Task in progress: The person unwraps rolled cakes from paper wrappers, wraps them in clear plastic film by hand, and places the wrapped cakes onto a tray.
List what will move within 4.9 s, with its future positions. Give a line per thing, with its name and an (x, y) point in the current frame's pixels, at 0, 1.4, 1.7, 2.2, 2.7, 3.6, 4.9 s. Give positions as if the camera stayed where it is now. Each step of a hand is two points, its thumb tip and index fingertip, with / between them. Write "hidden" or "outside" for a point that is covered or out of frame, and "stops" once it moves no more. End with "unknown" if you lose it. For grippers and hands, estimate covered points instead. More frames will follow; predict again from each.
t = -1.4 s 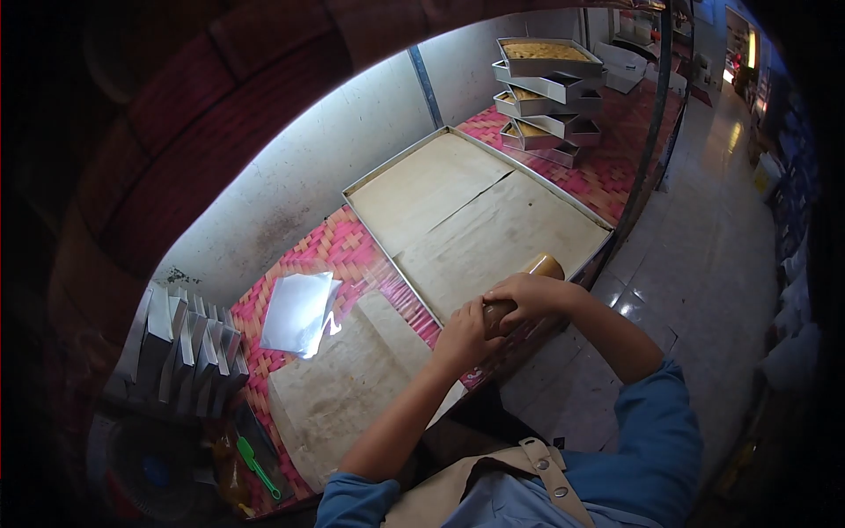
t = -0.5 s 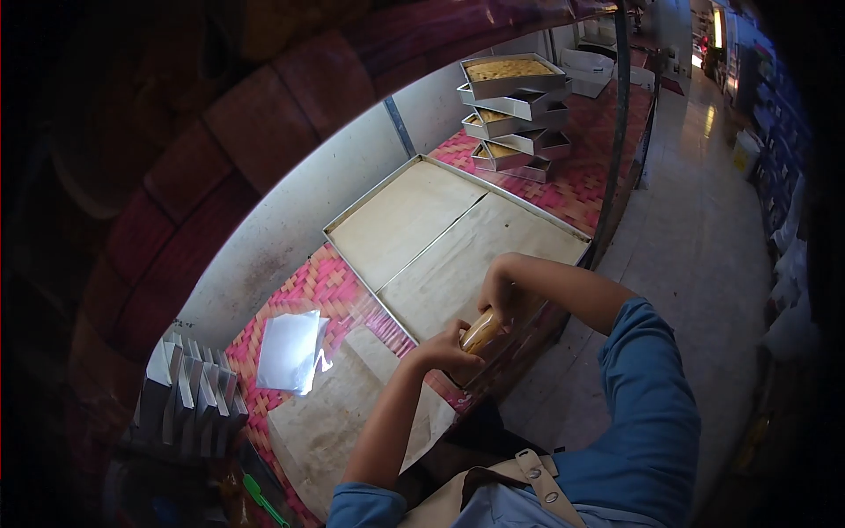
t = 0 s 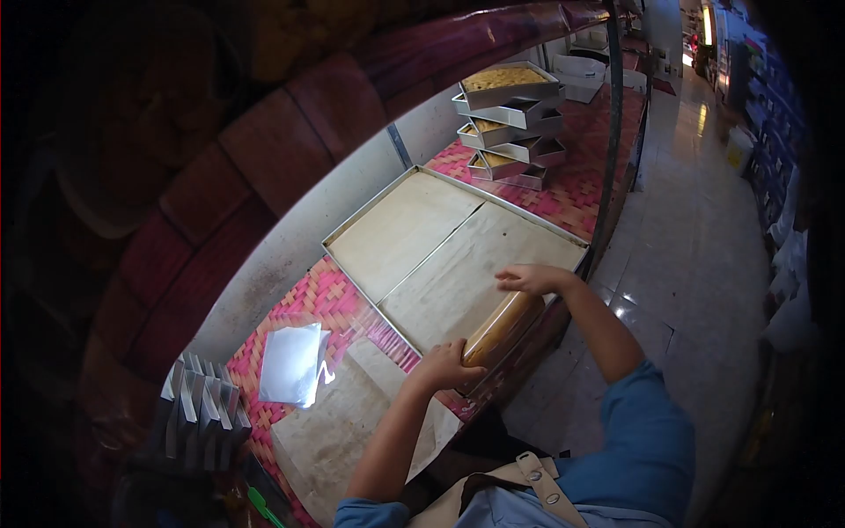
rolled cake in clear film: (502, 333) (481, 350) stops
brown paper wrapper: hidden (699, 45) (605, 315) (372, 414) (384, 411) (383, 410) (360, 435)
left hand: (481, 375)/(462, 338) (667, 325)/(636, 208) (586, 403)/(563, 351) (345, 430)/(335, 421) (313, 403)/(303, 384) (382, 412)/(376, 402) (327, 499)/(319, 488)

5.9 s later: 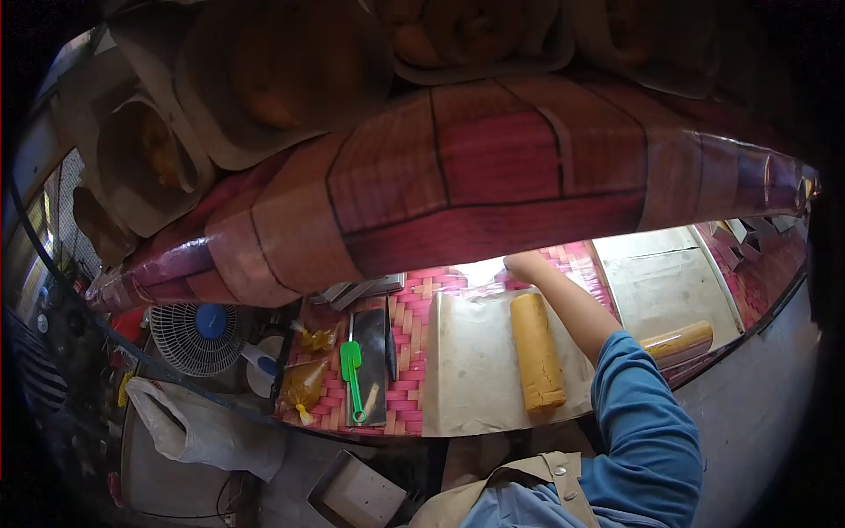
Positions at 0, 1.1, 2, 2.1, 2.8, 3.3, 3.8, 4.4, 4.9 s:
clear plastic film sheet: (486, 271) (551, 353) (540, 339) (536, 338) (537, 338) (537, 340) (534, 345) stops
left hand: outside/(405, 527) (550, 342)/(515, 296) (495, 339)/(493, 318) (489, 348)/(482, 340) (500, 357)/(494, 332) (498, 351)/(491, 329) (503, 357)/(498, 340) (526, 353)/(518, 335) (527, 330)/(529, 333)
right hand: (513, 264)/(512, 263) (580, 376)/(579, 378) (585, 378)/(577, 366) (586, 368)/(578, 357) (581, 347)/(576, 338) (581, 344)/(577, 333) (574, 350)/(571, 341) (566, 348)/(567, 334) (550, 332)/(542, 339)

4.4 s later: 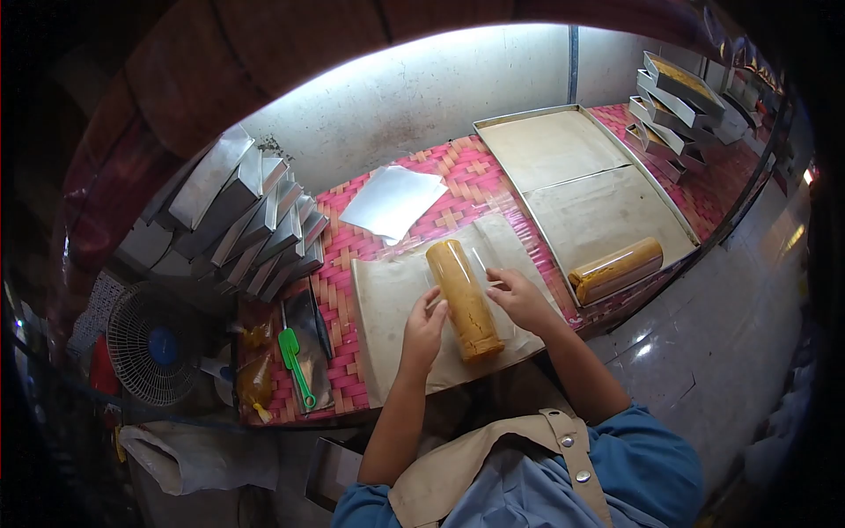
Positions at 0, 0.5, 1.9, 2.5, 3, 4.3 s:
golden rolled cake: (463, 300) (465, 299) (608, 207) (594, 245) (599, 239) (599, 240)
clear plastic film sheet: (463, 294) (465, 296) (608, 208) (593, 245) (599, 239) (599, 240)
left hand: (445, 305)/(434, 287) (443, 280)/(449, 282) (506, 326)/(509, 320) (506, 356)/(507, 349) (505, 351)/(507, 347) unknown
right hand: (488, 291)/(487, 276) (468, 277)/(465, 286) (610, 217)/(590, 197) (598, 249)/(578, 241) (577, 237)/(578, 239) unknown

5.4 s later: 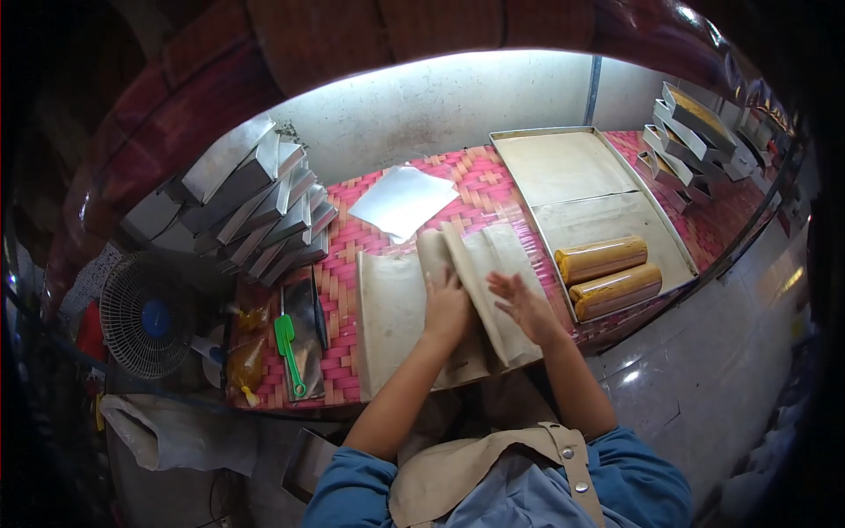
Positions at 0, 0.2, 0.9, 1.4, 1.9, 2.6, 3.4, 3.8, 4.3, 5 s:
brown paper wrapper: (469, 297) (483, 297) (440, 313) (447, 313) (437, 313) stops
clear plastic film sheet: hidden hidden hidden hidden hidden hidden hidden (403, 219) (461, 303) (462, 281)
left hand: (475, 298)/(467, 278) (495, 300)/(483, 277) (351, 324)/(352, 308) (350, 335)/(353, 324) (378, 374)/(378, 356) (375, 371)/(374, 364) (375, 372)/(376, 366) (378, 371)/(376, 362) (372, 309)/(382, 298) (427, 324)/(419, 301)
right hand: (519, 275)/(492, 276) (529, 274)/(530, 265) (525, 288)/(535, 289) (526, 269)/(530, 246) (403, 244)/(401, 236) (395, 227)/(398, 219) (399, 204)/(408, 206) (419, 175)/(419, 172) (508, 319)/(505, 313) (509, 301)/(505, 292)

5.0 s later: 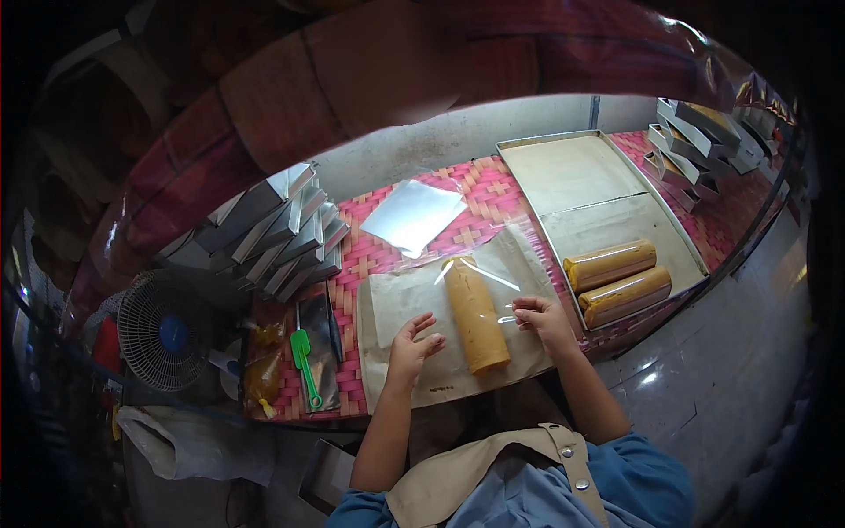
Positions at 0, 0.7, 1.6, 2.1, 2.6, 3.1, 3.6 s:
golden rolled cake: (475, 314) (475, 314) (479, 313) (508, 301) (562, 270) (623, 191) (591, 234)
clear plastic film sheet: (471, 293) (476, 307) (481, 309) (510, 301) (565, 269) (628, 190) (593, 233)
left hand: (438, 336)/(430, 314) (433, 335)/(429, 315) (466, 294)/(465, 292) (512, 301)/(496, 271) (548, 257)/(550, 241) (489, 315)/(499, 306) (417, 361)/(416, 349)
right hand: (518, 311)/(514, 302) (522, 316)/(524, 302) (480, 288)/(478, 296) (531, 271)/(509, 270) (592, 237)/(563, 232) (603, 171)/(596, 152) (591, 246)/(572, 228)

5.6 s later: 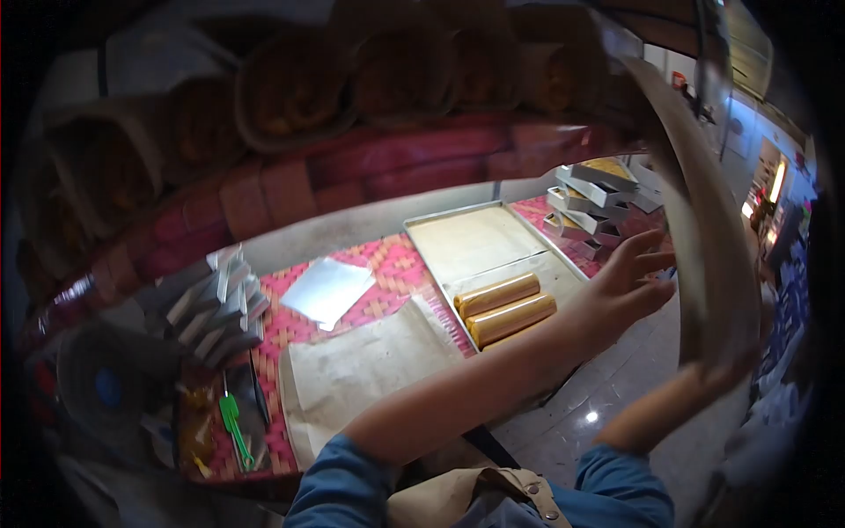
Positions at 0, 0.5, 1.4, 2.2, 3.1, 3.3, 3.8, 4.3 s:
brown paper wrapper: (706, 224) (510, 356) (398, 370) (363, 389) (346, 391) stops
left hand: (666, 290)/(660, 237) (504, 348)/(487, 337) (416, 373)/(405, 363) (279, 408)/(275, 398) (295, 432)/(291, 422) (351, 485)/(352, 477) (374, 464)/(368, 451) (376, 462)/(367, 453)
right hand: (749, 324)/(752, 285) (580, 366)/(546, 351) (446, 347)/(443, 341) (441, 359)/(453, 358) (332, 323)/(330, 317) (330, 324)/(331, 321) (327, 312)/(330, 308) (329, 295)/(334, 291)

